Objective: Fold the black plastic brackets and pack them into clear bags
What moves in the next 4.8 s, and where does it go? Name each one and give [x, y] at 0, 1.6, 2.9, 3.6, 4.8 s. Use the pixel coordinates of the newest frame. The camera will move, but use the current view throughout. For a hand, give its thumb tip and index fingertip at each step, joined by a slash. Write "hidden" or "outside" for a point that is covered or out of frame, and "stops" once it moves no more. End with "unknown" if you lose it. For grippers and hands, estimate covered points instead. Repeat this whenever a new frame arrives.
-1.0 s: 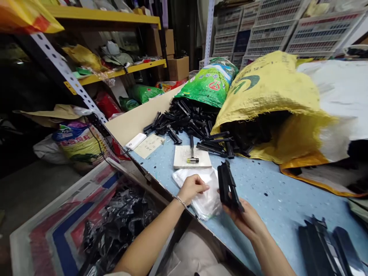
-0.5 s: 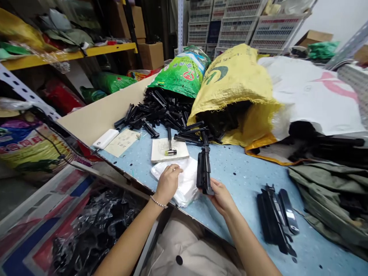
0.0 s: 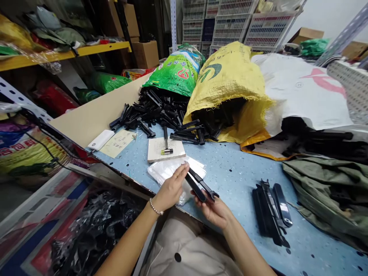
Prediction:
black plastic bracket pair: [263, 212] [234, 206] [222, 177] [226, 185] [199, 191]
left hand: [178, 186]/[190, 167] [137, 222]/[132, 228] [186, 177]/[185, 175] [187, 178]/[184, 165] [175, 178]/[184, 165]
right hand: [199, 192]/[194, 194] [251, 206]/[244, 200] [218, 189]/[210, 184] [189, 176]/[188, 179] [201, 196]/[195, 202]

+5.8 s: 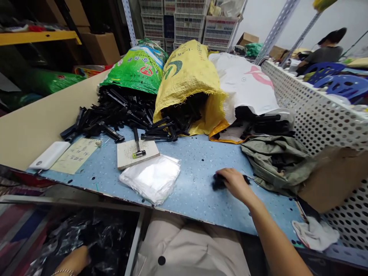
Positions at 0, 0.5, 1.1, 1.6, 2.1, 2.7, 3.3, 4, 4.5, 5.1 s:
black plastic bracket pair: [225, 181] [223, 178] [164, 168] [172, 166] [173, 193] [175, 185] [158, 190] hidden hidden hidden
clear plastic bag: hidden [162, 176] [161, 183] [160, 180] [163, 175] [171, 175] [163, 188] hidden hidden hidden
left hand: [92, 254]/[91, 260] [167, 182]/[166, 185] [164, 177]/[158, 179] [156, 176]/[150, 179] [157, 180]/[163, 165] [166, 197]/[176, 182] [169, 219]/[171, 193] [109, 236]/[113, 231] [127, 243]/[128, 228] [148, 217]/[152, 214]
right hand: [227, 181]/[217, 176] [225, 185]/[228, 183] [168, 173]/[171, 170] [175, 173]/[182, 170] [187, 192]/[183, 194] [183, 185]/[183, 178] [172, 190]/[177, 195] [157, 212]/[161, 216] [165, 205]/[167, 210] [179, 132]/[178, 124]

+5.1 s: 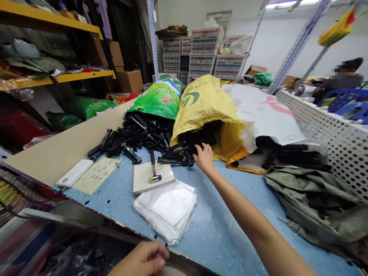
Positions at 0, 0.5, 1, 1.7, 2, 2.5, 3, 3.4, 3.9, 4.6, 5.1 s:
black plastic folding bracket: hidden [223, 164] [239, 219] [226, 215] [236, 233] [271, 234] stops
black plastic folding bracket: hidden hidden [200, 171] [200, 171] [200, 171] [194, 183] [209, 208] [212, 205] [215, 217] [214, 205] [227, 196]
left hand: [161, 260]/[166, 257] [190, 166]/[182, 155] [229, 207]/[222, 191] [215, 198]/[217, 205] [227, 218]/[228, 212] [200, 188]/[192, 180] [215, 199]/[210, 193] [218, 202]/[209, 187] [222, 210]/[216, 197] [205, 171]/[227, 191] [207, 176]/[233, 189]
right hand: [195, 158]/[195, 149] [224, 169]/[221, 167] [238, 205]/[233, 198] [222, 247]/[219, 238] [207, 187]/[202, 184] [201, 189]/[198, 178] [221, 202]/[218, 203] [221, 216]/[218, 217] [224, 204]/[222, 202] [217, 226]/[218, 239] [226, 214]/[226, 226]

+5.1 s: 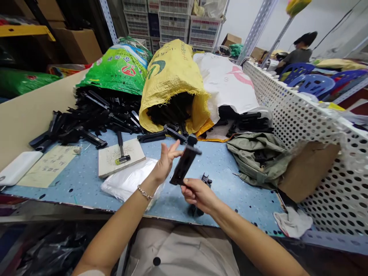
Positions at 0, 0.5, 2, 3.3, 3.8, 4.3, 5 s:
black plastic folding bracket: hidden hidden [172, 163] [187, 185] [187, 184] [187, 184] hidden
black plastic folding bracket: hidden hidden hidden hidden [175, 177] [173, 173] [182, 186]
right hand: [185, 177]/[186, 187] [182, 182]/[183, 192] [184, 162]/[180, 167] [183, 131]/[181, 130] [186, 164]/[185, 160] [179, 193]/[182, 190] [176, 131]/[177, 134]

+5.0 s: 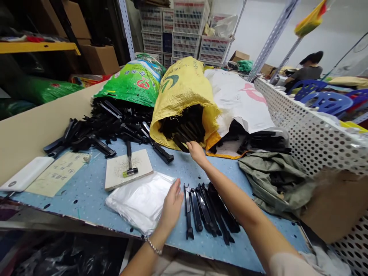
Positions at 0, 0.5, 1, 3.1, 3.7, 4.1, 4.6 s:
black plastic folding bracket: [182, 143] [188, 201] [191, 193] hidden hidden hidden hidden
black plastic bracket pair: hidden hidden hidden [192, 207] [179, 192] [170, 189] [163, 210]
left hand: [185, 190]/[180, 177] [197, 200]/[192, 182] [198, 207]/[186, 178] unknown
right hand: [187, 146]/[187, 149] [197, 183]/[197, 180] [200, 178]/[199, 192] [205, 234]/[206, 208] [181, 213]/[178, 206] [173, 203]/[168, 201] [177, 222]/[165, 229]

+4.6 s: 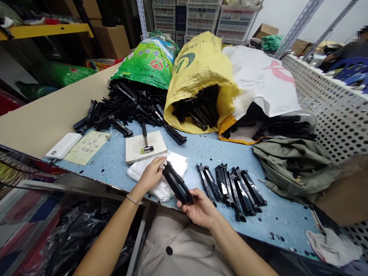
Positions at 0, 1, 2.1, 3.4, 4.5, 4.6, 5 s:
black plastic bracket pair: [209, 183] [204, 187] [202, 177] [205, 182] hidden hidden hidden
left hand: [161, 169]/[169, 159] [92, 243]/[95, 242] [177, 179]/[176, 184] [166, 180]/[176, 173] unknown
right hand: [190, 193]/[179, 198] [213, 191]/[210, 179] [203, 185]/[198, 183] [200, 192]/[201, 195] [186, 197]/[179, 187] [191, 193]/[181, 187] [222, 173]/[215, 177]

